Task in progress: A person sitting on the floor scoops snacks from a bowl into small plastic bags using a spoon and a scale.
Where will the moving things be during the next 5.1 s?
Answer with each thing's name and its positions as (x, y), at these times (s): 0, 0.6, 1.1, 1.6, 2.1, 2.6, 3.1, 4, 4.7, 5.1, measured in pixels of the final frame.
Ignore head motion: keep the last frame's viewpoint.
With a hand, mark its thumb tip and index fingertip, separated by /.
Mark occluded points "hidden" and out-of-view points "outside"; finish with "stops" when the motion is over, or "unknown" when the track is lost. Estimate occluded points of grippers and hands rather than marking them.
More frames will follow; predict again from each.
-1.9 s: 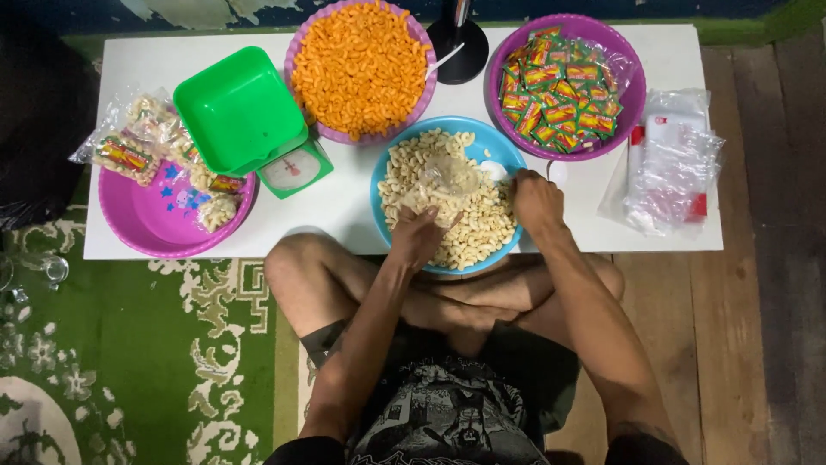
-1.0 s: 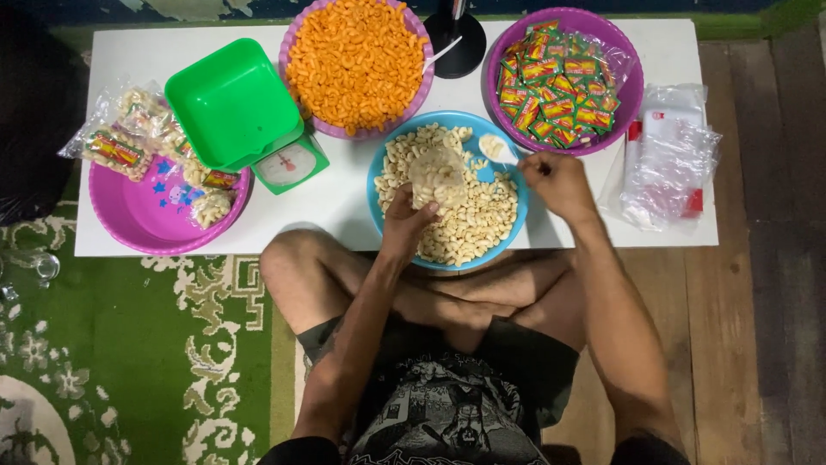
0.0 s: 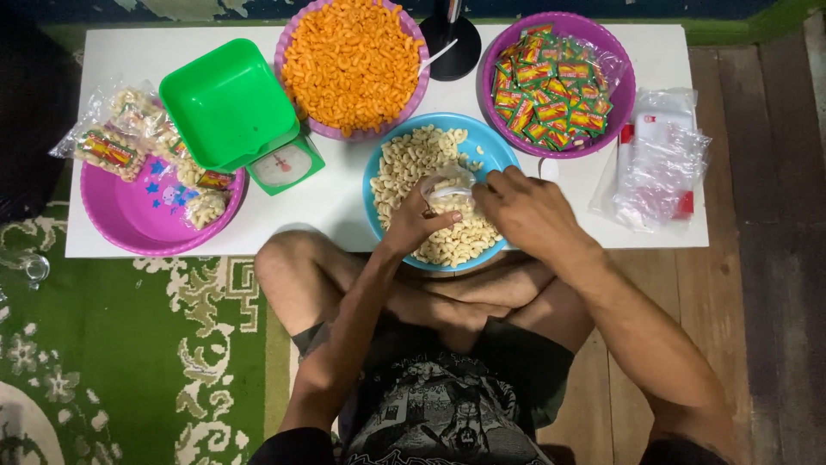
small clear plastic bag of pale snacks: (448, 192) (442, 194) (434, 186) (445, 199) (452, 201) (461, 196) (466, 186) (213, 92) (155, 71) (155, 71)
white plastic spoon: (461, 191) (467, 186) (506, 171) (479, 168) stops
left hand: (463, 216)/(446, 177) (457, 211)/(441, 178) (449, 202)/(433, 177) (454, 214)/(443, 182) (439, 201)/(432, 198) (435, 196)/(432, 190) (441, 185)/(440, 171) (177, 89)/(176, 65) (81, 67)/(57, 28) (80, 64)/(36, 4)
right hand: (481, 193)/(484, 197) (494, 192)/(502, 197) (523, 184)/(526, 177) (474, 196)/(468, 191) (469, 192)/(476, 190) (489, 201)/(492, 186) (492, 182)/(490, 170) (242, 65)/(229, 50) (197, 7)/outside (199, 9)/(194, 2)

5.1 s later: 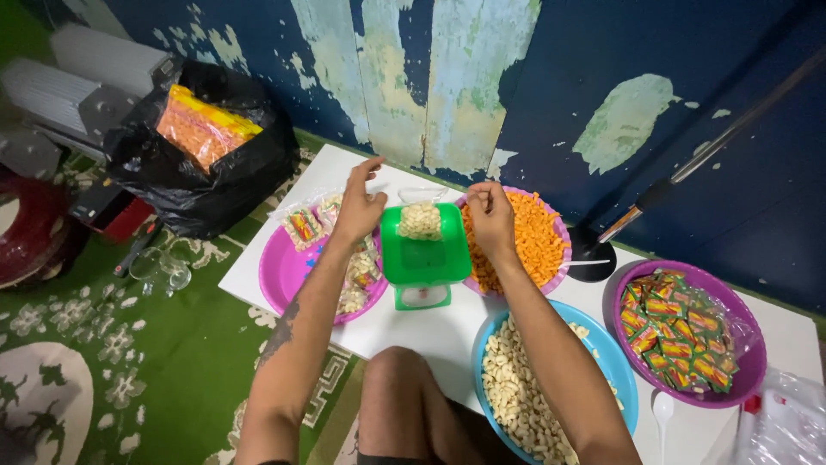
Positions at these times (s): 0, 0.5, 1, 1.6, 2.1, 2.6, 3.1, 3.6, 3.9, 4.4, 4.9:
small clear plastic bag of pale snacks: (419, 218) (428, 220) (433, 227) (431, 224) (425, 225) (425, 226) (426, 225) (520, 276) (605, 353) (625, 409) (626, 407)
left hand: (381, 197)/(383, 160) (423, 209)/(420, 204) (424, 215)/(431, 197) (427, 214)/(420, 194) (388, 183)/(381, 175) (409, 196)/(397, 180) (409, 205)/(411, 203) (504, 260)/(502, 255) (588, 344)/(585, 338) (616, 385)/(603, 385) (615, 396)/(607, 394)
right hand: (473, 195)/(470, 189) (421, 235)/(440, 233) (433, 218)/(433, 214) (446, 199)/(438, 197) (474, 197)/(467, 195) (464, 197)/(458, 201) (443, 210)/(448, 202) (539, 271)/(545, 268) (628, 369)/(634, 363) (646, 430)/(656, 407) (652, 417)/(654, 413)

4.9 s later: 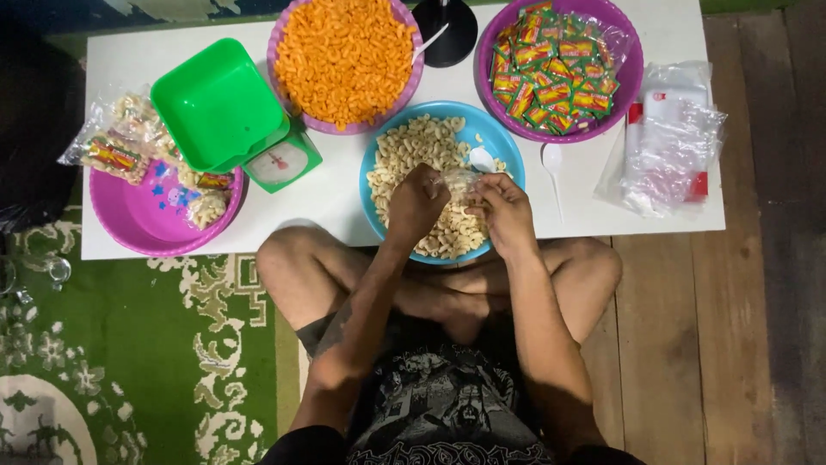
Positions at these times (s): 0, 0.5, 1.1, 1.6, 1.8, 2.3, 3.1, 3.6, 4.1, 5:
small clear plastic bag of pale snacks: (458, 189) (461, 187) (454, 175) (444, 184) (422, 173) (404, 184) (401, 195) (411, 181) (427, 164) (440, 168)
white plastic spoon: (484, 161) (484, 161) (484, 161) (484, 161) (484, 161) (494, 173) (504, 147) (480, 160) (496, 147) (503, 154)
left hand: (440, 185)/(436, 187) (437, 184)/(432, 171) (433, 162)/(431, 156) (427, 166)/(435, 168) (388, 178)/(410, 173) (373, 187)/(396, 178) (367, 197)/(395, 184) (386, 187)/(384, 185) (409, 172)/(406, 167) (432, 169)/(426, 163)
right hand: (480, 186)/(480, 182) (486, 191)/(493, 180) (476, 188)/(477, 188) (462, 183)/(463, 177) (539, 168)/(544, 166) (507, 194)/(511, 187) (522, 163)/(526, 156) (495, 172)/(491, 164) (519, 165)/(518, 159) (526, 165)/(523, 160)

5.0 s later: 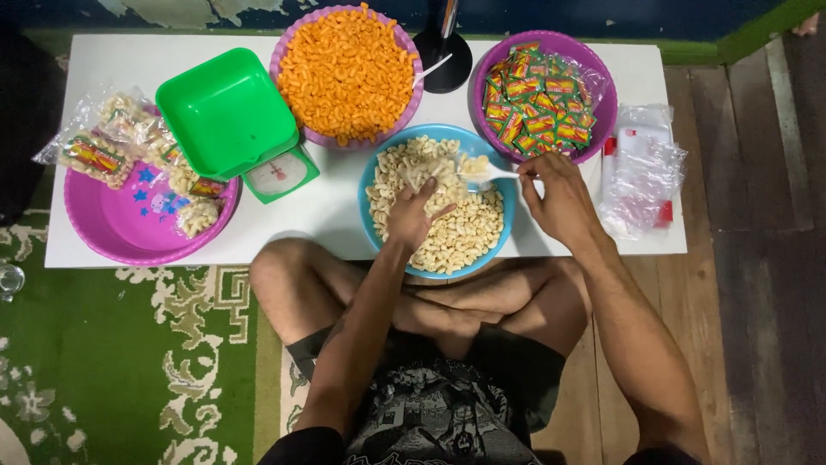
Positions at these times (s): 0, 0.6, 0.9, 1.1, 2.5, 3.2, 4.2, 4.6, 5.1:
small clear plastic bag of pale snacks: (436, 181) (452, 188) (451, 191) (451, 191) (424, 174) (440, 181) (444, 189) (445, 196) (444, 197)
white plastic spoon: (493, 172) (494, 166) (483, 184) (486, 179) (484, 184) (487, 168) (485, 171) (470, 188) (469, 200)
left hand: (430, 182)/(422, 176) (434, 171)/(440, 178) (433, 177)/(451, 183) (432, 177)/(454, 181) (395, 175)/(386, 186) (423, 179)/(433, 173) (423, 179)/(442, 182) (424, 185)/(448, 186) (425, 187)/(447, 189)
right hand: (522, 179)/(520, 174) (528, 170)/(524, 164) (517, 183)/(512, 183) (523, 177)/(518, 178) (502, 193)/(502, 191) (519, 170)/(514, 164) (527, 169)/(526, 166) (509, 178)/(508, 179) (507, 187)/(517, 198)

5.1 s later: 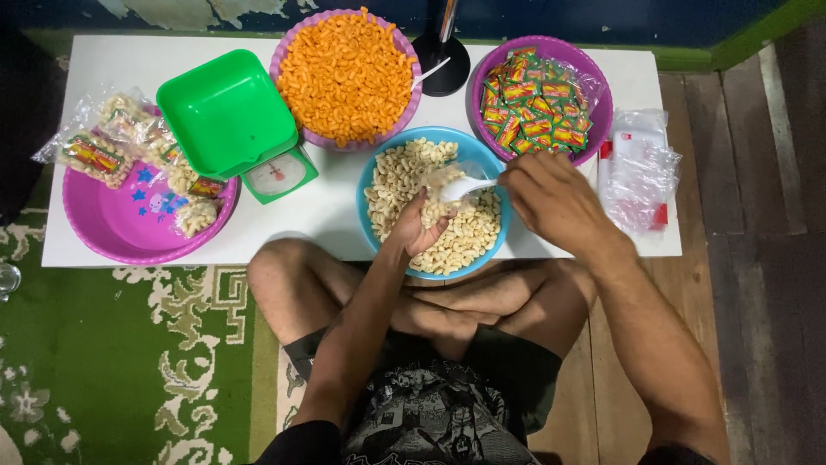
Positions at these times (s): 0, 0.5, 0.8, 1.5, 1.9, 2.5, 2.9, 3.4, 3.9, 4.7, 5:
small clear plastic bag of pale snacks: (441, 196) (441, 195) (444, 198) (439, 197) (438, 192) (443, 182) (450, 177) (446, 182) (445, 189) (409, 175) (416, 177)
white plastic spoon: (474, 185) (475, 192) (475, 199) (474, 184) (473, 178) (476, 165) (490, 156) (480, 188) (480, 206) (485, 171) (469, 181)
left hand: (423, 187)/(445, 188) (420, 184)/(445, 187) (423, 189)/(447, 189) (417, 180)/(446, 181) (412, 174)/(440, 174) (439, 193)/(423, 197) (442, 199)/(436, 175) (447, 214)/(440, 186) (440, 225)/(444, 188) (428, 203)/(407, 169) (430, 209)/(415, 177)
right hand: (505, 183)/(515, 194) (508, 187)/(521, 195) (509, 193)/(517, 198) (510, 180)/(523, 193) (508, 176)/(520, 187) (512, 170)/(516, 179) (529, 167)/(524, 160) (487, 183)/(479, 176) (487, 193)/(481, 188) (507, 187)/(507, 186) (492, 190)/(511, 177)

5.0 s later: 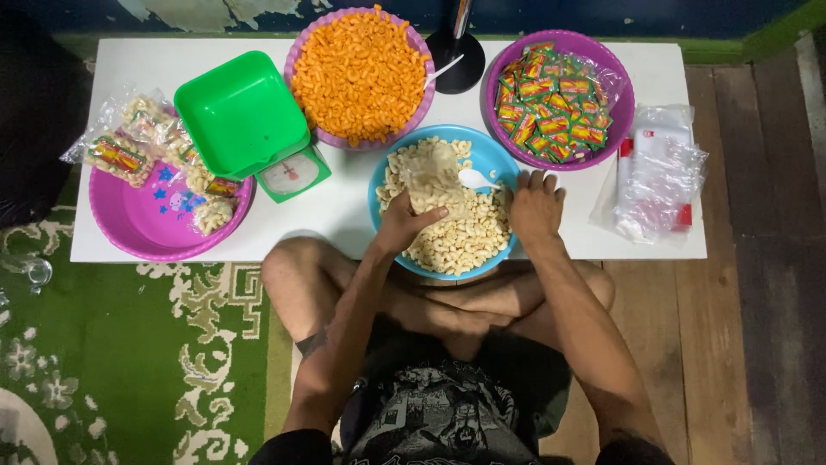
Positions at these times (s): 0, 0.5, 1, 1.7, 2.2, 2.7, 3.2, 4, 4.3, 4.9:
small clear plastic bag of pale snacks: (430, 178) (458, 189) (465, 199) (456, 196) (452, 203) (431, 188) (424, 183) (428, 184) (435, 184) (437, 189)
white plastic spoon: (484, 182) (508, 195) (508, 195) hidden hidden (482, 184) (486, 173) (500, 162) (493, 158) (501, 190)
left hand: (443, 210)/(428, 178) (456, 225)/(449, 190) (456, 219)/(454, 189) (430, 184)/(436, 181) (420, 191)/(425, 199) (399, 194)/(420, 187) (396, 198)/(403, 189) (416, 194)/(412, 207) (423, 183)/(408, 200) (422, 184)/(420, 191)
right hand: (507, 191)/(527, 178) (468, 225)/(470, 212) (469, 223)/(473, 194) (475, 210)/(493, 176) (493, 203)/(487, 197) (502, 198)/(505, 192) (505, 180)/(509, 178) (523, 186)/(520, 180) (516, 178)/(516, 170) (519, 203)/(525, 203)

